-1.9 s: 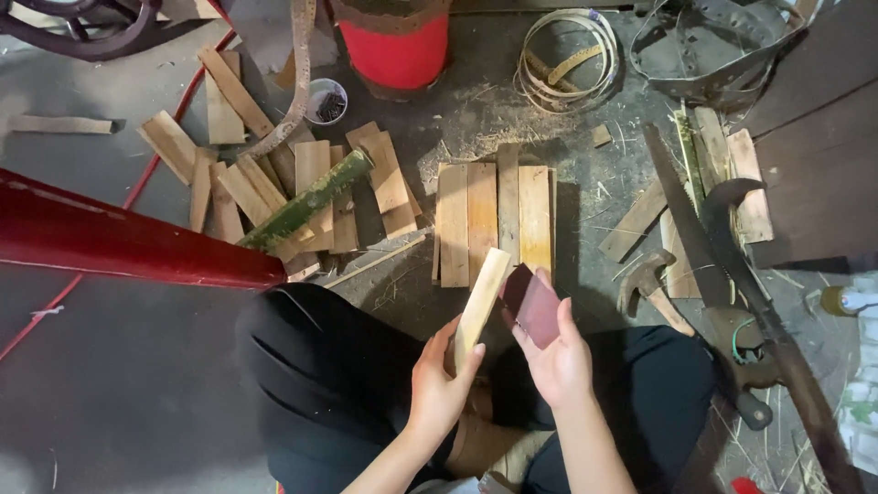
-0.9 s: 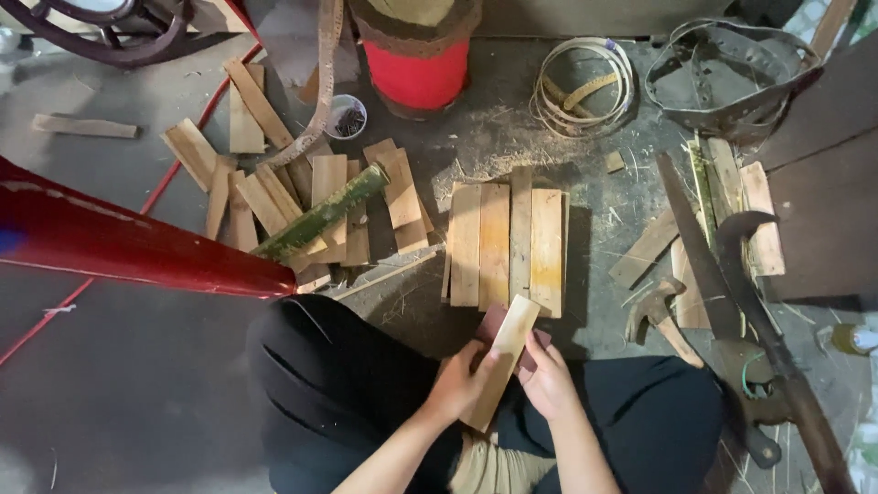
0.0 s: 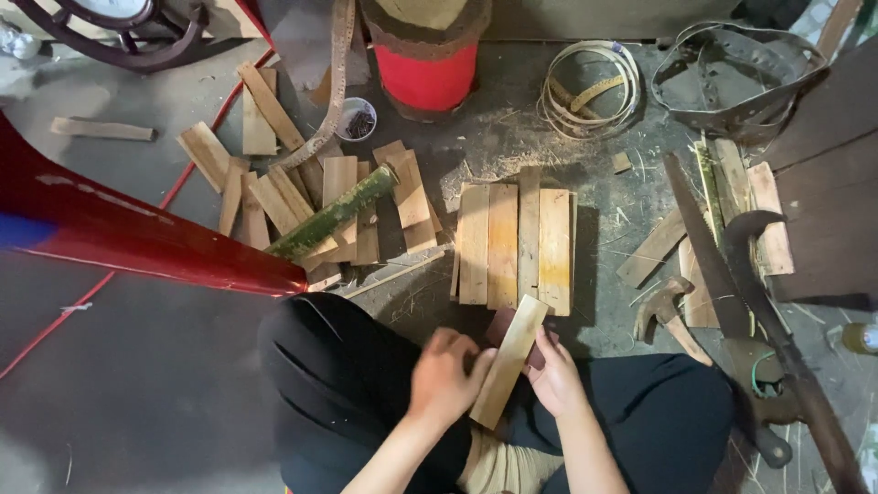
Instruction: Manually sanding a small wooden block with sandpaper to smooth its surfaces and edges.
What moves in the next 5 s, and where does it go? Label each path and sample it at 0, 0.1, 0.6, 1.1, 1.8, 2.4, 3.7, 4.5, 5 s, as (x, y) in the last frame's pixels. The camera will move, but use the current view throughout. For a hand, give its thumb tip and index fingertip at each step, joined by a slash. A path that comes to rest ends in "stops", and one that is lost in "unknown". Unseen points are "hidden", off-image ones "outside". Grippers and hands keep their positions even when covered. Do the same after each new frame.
small light wooden slat: (509, 361) (512, 357) (624, 331) (607, 351) (512, 350) (512, 375) (517, 364) (512, 361) (510, 354)
maroon sandpaper piece: (519, 338) (521, 334) (638, 307) (621, 317) (595, 302) (550, 303) (550, 295) (545, 302) (544, 289)
left hand: (491, 349)/(475, 348) (449, 343)/(432, 336) (500, 438)/(492, 405) (343, 318)/(334, 307) (483, 356)/(506, 429) (498, 378)/(521, 393) (510, 395)/(507, 359) (504, 388)/(509, 347) (500, 381)/(506, 343)
right hand: (541, 329)/(530, 320) (545, 328)/(535, 318) (648, 320)/(635, 305) (654, 330)/(633, 313) (607, 305)/(601, 274) (538, 310)/(552, 272) (566, 301)/(534, 283) (549, 306)/(529, 282) (541, 298)/(527, 269)

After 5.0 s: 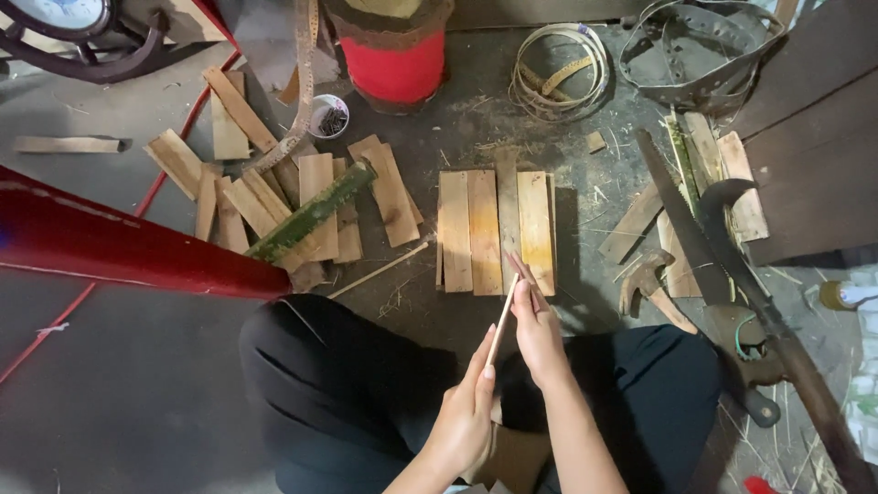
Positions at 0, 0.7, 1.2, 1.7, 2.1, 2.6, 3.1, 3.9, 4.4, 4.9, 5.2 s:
small light wooden slat: (497, 340) (500, 346) (497, 343) (496, 342) (498, 332) (491, 326) (501, 342) (487, 330) (472, 313) (510, 344) (509, 372)
maroon sandpaper piece: (525, 273) (531, 272) (523, 277) (527, 276) (539, 270) (563, 266) (542, 284) (555, 302) (564, 295) (537, 298) (536, 298)
left hand: (488, 368)/(493, 330) (489, 372)/(495, 332) (486, 368)/(494, 334) (483, 367)/(495, 331) (485, 361)/(497, 324) (478, 353)/(492, 320) (475, 351)/(489, 386) (469, 346)/(487, 320) (465, 351)/(463, 314) (498, 382)/(483, 354) (489, 363)/(522, 411)
right hand: (522, 281)/(507, 254) (538, 286)/(516, 256) (528, 291)/(511, 260) (531, 288)/(512, 256) (552, 282)/(535, 279) (565, 283)/(548, 279) (543, 295)/(534, 261) (575, 293)/(565, 282) (585, 291)/(568, 288) (561, 293)/(541, 272) (563, 292)/(539, 276)

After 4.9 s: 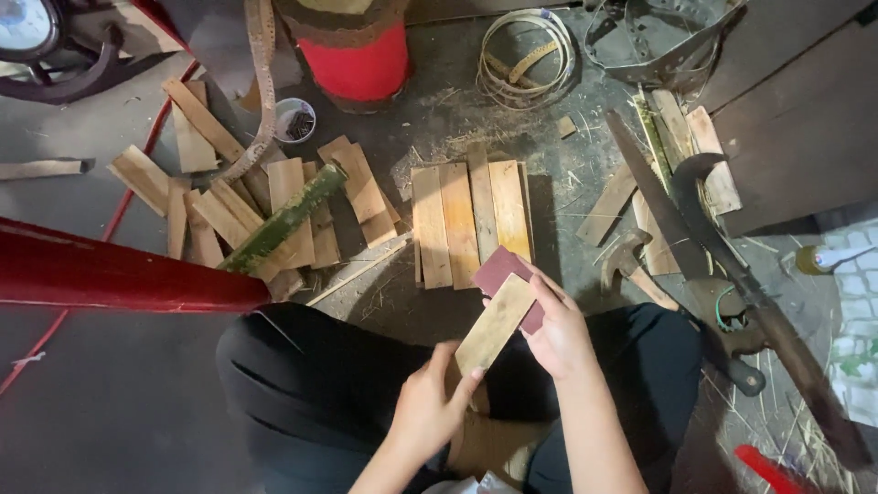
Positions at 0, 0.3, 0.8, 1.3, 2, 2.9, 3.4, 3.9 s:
small light wooden slat: (487, 333) (487, 362) (493, 339) (485, 343) (488, 351) (388, 285) (388, 284) (383, 259)
maroon sandpaper piece: (510, 285) (509, 285) (519, 268) (513, 278) (512, 284) (590, 258) (701, 248) (674, 269)
left hand: (477, 373)/(461, 346) (466, 355)/(502, 399) (492, 368)/(494, 326) (491, 376)/(493, 331) (486, 374)/(485, 337) (392, 305)/(414, 319) (394, 306)/(413, 320) (399, 267)/(404, 270)
right hand: (533, 278)/(513, 259) (535, 277)/(512, 263) (540, 276)/(524, 270) (533, 280)/(520, 273) (534, 286)/(529, 280) (594, 264)/(594, 257) (692, 251)/(706, 241) (537, 243)/(561, 234)

